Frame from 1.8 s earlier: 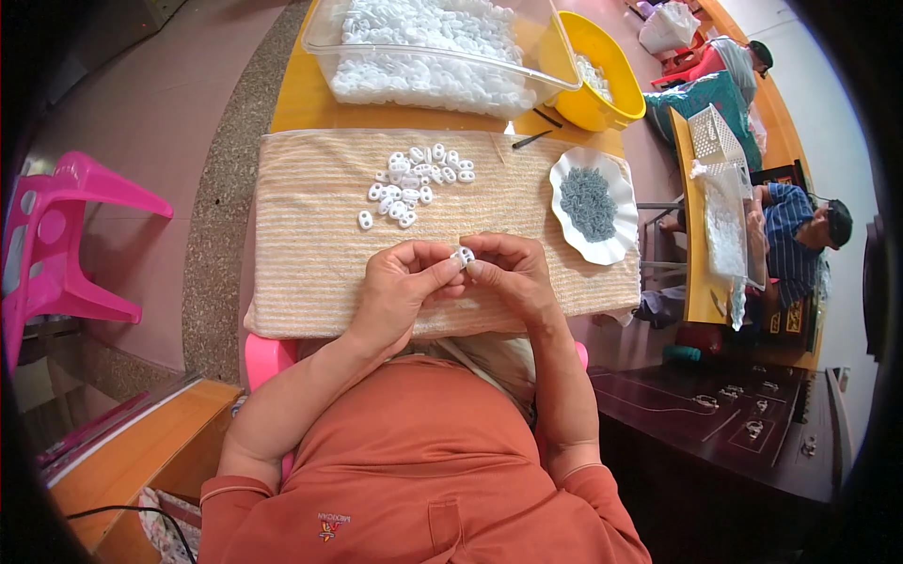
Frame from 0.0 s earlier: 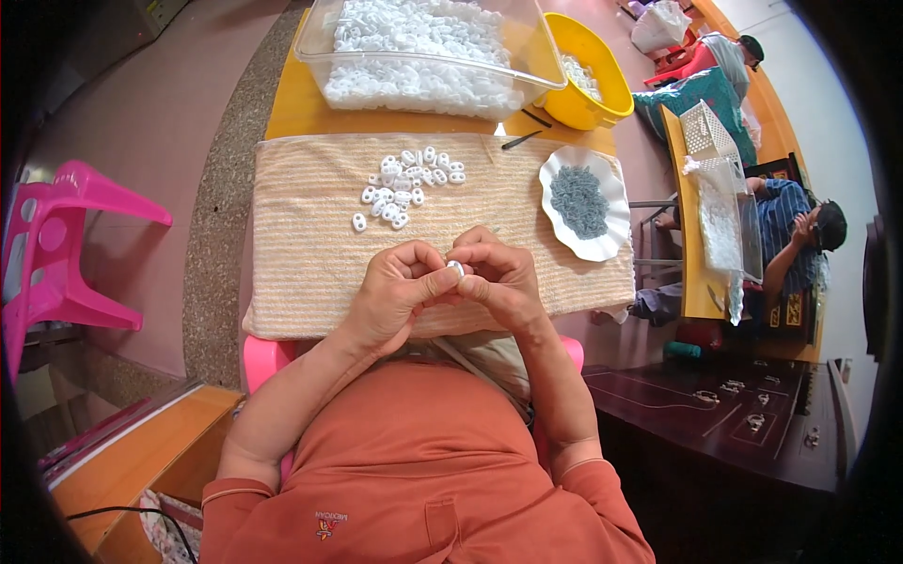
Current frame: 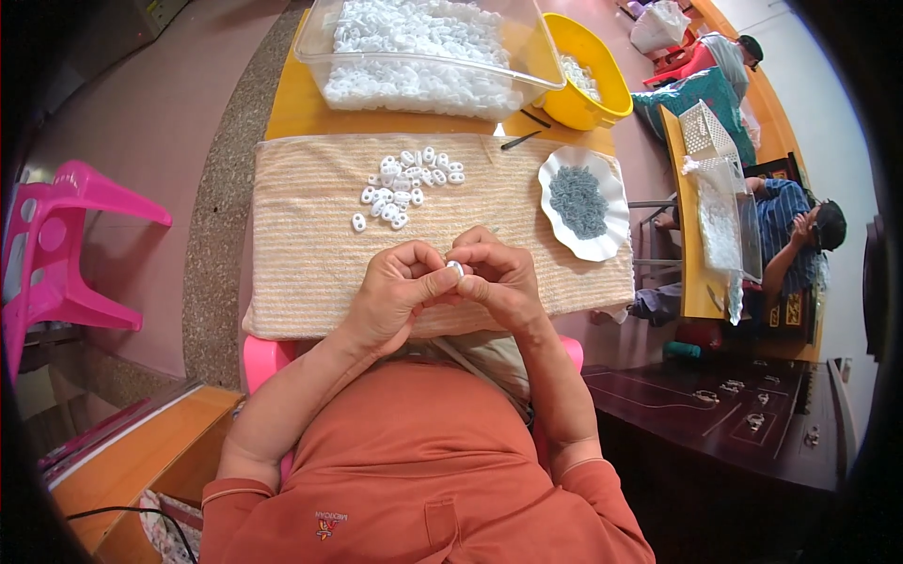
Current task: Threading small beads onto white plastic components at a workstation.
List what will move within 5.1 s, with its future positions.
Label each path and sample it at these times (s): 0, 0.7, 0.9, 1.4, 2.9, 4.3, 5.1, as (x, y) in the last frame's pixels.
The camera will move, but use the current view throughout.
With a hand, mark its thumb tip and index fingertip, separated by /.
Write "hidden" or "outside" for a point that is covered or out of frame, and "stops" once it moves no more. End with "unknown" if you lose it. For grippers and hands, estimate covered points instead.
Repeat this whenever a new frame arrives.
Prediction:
white two-hole plastic shell: (456, 268) (503, 231) hidden hidden hidden hidden hidden
left hand: (450, 270)/(443, 272) (450, 265)/(449, 267) (454, 269)/(453, 271) (455, 270)/(454, 272) (454, 267)/(451, 270) (426, 239)/(440, 249) (436, 252)/(440, 244)
right hand: (460, 285)/(451, 259) (502, 233)/(502, 227) (584, 135)/(583, 129) (516, 193)/(516, 180) (447, 183)/(450, 176) (459, 246)/(459, 239) (518, 233)/(523, 226)

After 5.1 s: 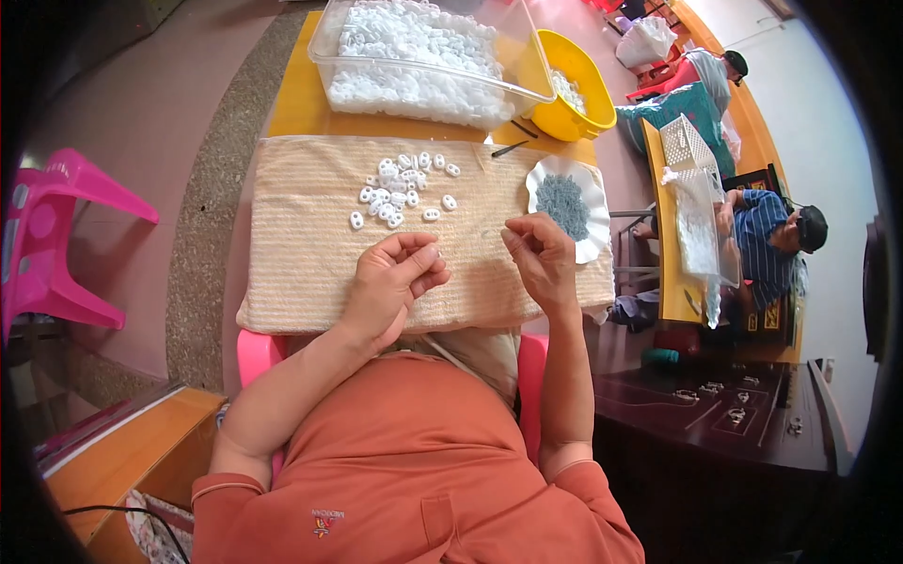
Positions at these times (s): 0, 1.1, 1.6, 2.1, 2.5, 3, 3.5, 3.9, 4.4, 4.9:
left hand: (431, 250)/(434, 243) (431, 253)/(434, 248) (435, 255)/(437, 251) (443, 262)/(444, 259) stops
right hand: (507, 236)/(511, 229) (495, 242)/(494, 234) (467, 255)/(466, 255) (456, 267)/(456, 268) stops

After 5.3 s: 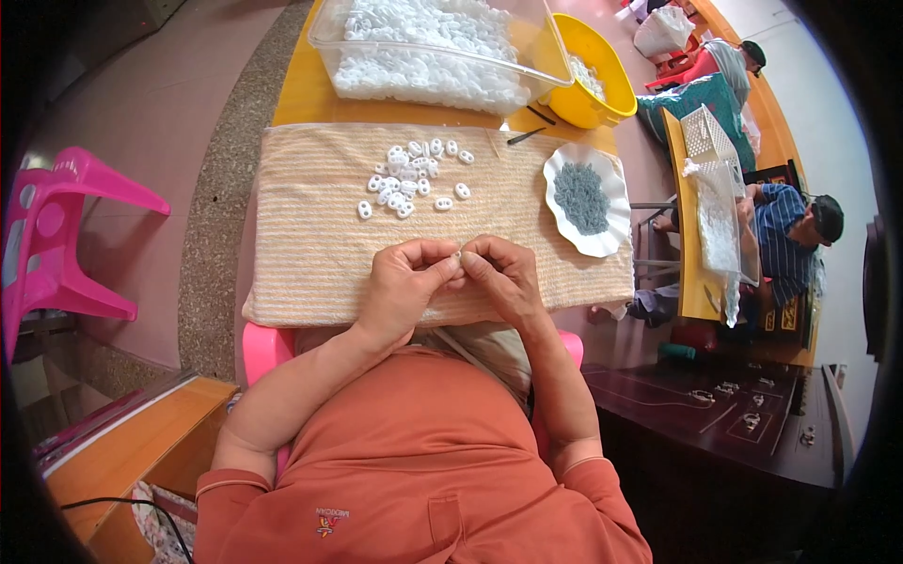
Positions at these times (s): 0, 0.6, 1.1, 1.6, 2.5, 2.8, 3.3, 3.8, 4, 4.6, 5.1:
white two-hole plastic shell: (443, 204) (443, 204) (443, 204) (447, 219) (455, 247) (460, 249) (467, 241) (472, 240) (472, 242) (467, 247) (466, 249)
small white plastic insert: (457, 258) (459, 253) (442, 238) (440, 233) (445, 235) (447, 239) (453, 243) (455, 248) (456, 248) stops
left hand: (457, 259)/(461, 252) (457, 255)/(462, 248) (437, 243)/(440, 230) (432, 239)/(435, 226) (439, 242)/(441, 229) (440, 244)/(443, 232) (445, 246)/(449, 239) (447, 247)/(451, 242) stops
right hand: (466, 257)/(462, 262) (473, 249)/(464, 252) (468, 214)/(463, 203) (454, 218)/(457, 208) (461, 255)/(449, 239) (463, 255)/(452, 238) (470, 250)/(462, 230) (474, 251)/(468, 230) (474, 253)/(467, 230) (470, 258)/(464, 236) (469, 261)/(462, 238)

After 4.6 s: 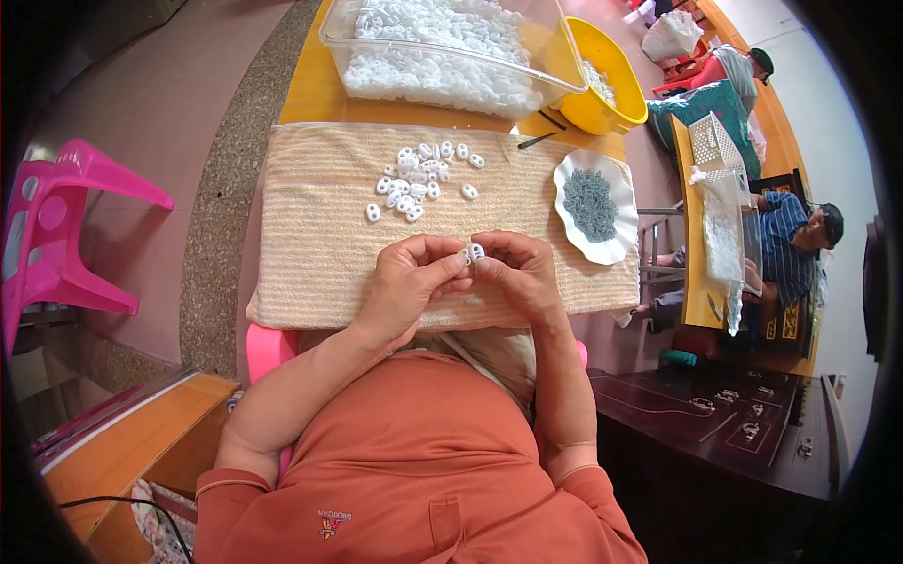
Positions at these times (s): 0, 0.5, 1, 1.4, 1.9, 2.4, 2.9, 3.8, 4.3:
white two-hole plastic shell: (477, 252) (475, 254) (476, 256) (477, 260) (481, 260) (479, 265) (475, 264) (627, 92) hidden
left hand: (459, 256)/(464, 250) (461, 256)/(466, 250) (462, 259)/(463, 255) (464, 263)/(464, 259) (467, 261)/(468, 252) (469, 266)/(465, 265) (466, 264)/(464, 263) (473, 268)/(471, 269) (471, 265)/(472, 266)
right hand: (479, 262)/(473, 241) (477, 265)/(471, 242) (478, 267)/(471, 245) (479, 270)/(473, 249) (481, 270)/(476, 249) (479, 280)/(474, 255) (473, 277)/(467, 256) (630, 102)/(632, 96) (508, 187)/(511, 172)

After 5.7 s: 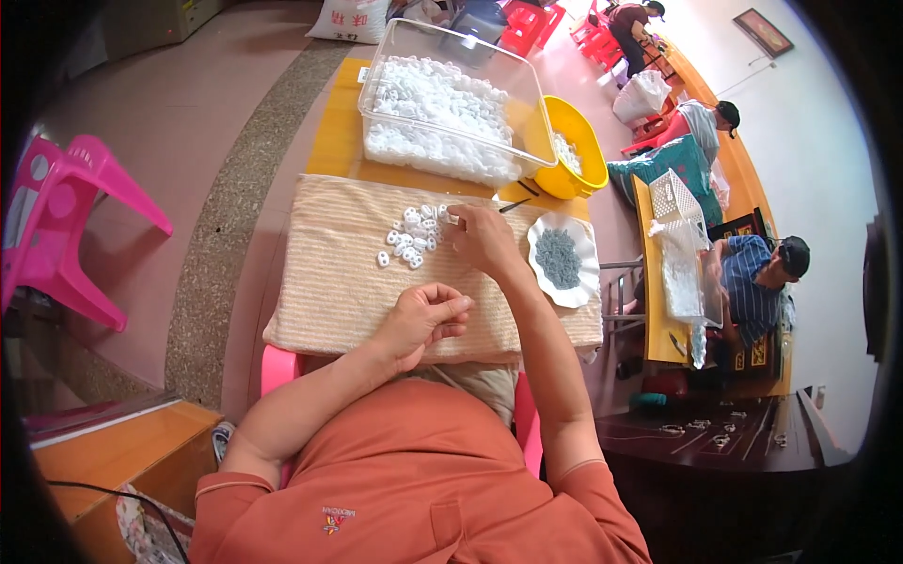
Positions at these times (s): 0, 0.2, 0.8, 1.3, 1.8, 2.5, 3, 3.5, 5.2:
right hand: (451, 227)/(452, 216) (450, 220)/(452, 214) (460, 224)/(464, 225) (494, 261)/(488, 262) (528, 291)/(525, 288) (564, 216)/(563, 207) (442, 251)/(437, 238) (444, 251)/(441, 241) (501, 310)/(503, 295)

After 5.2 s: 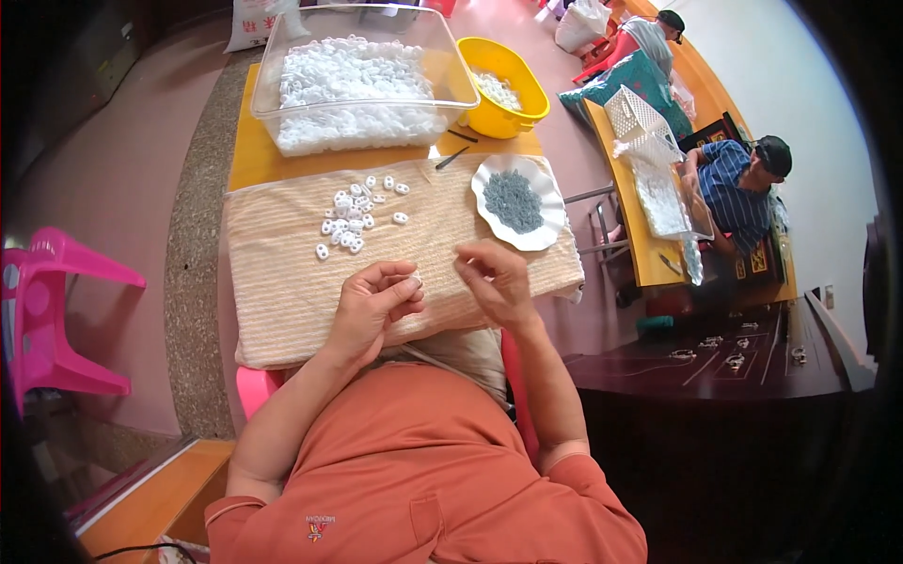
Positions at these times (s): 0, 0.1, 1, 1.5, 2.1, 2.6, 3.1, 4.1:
tiny grey metal spring: hidden hidden hidden hidden (531, 211) (531, 210) (490, 220) (421, 279)
right hand: (455, 271)/(452, 256) (474, 251)/(475, 238) (505, 207)/(506, 204) (508, 208)/(507, 205) (515, 206)/(515, 203) (515, 207)/(515, 203) (493, 221)/(488, 221) (429, 275)/(422, 275)

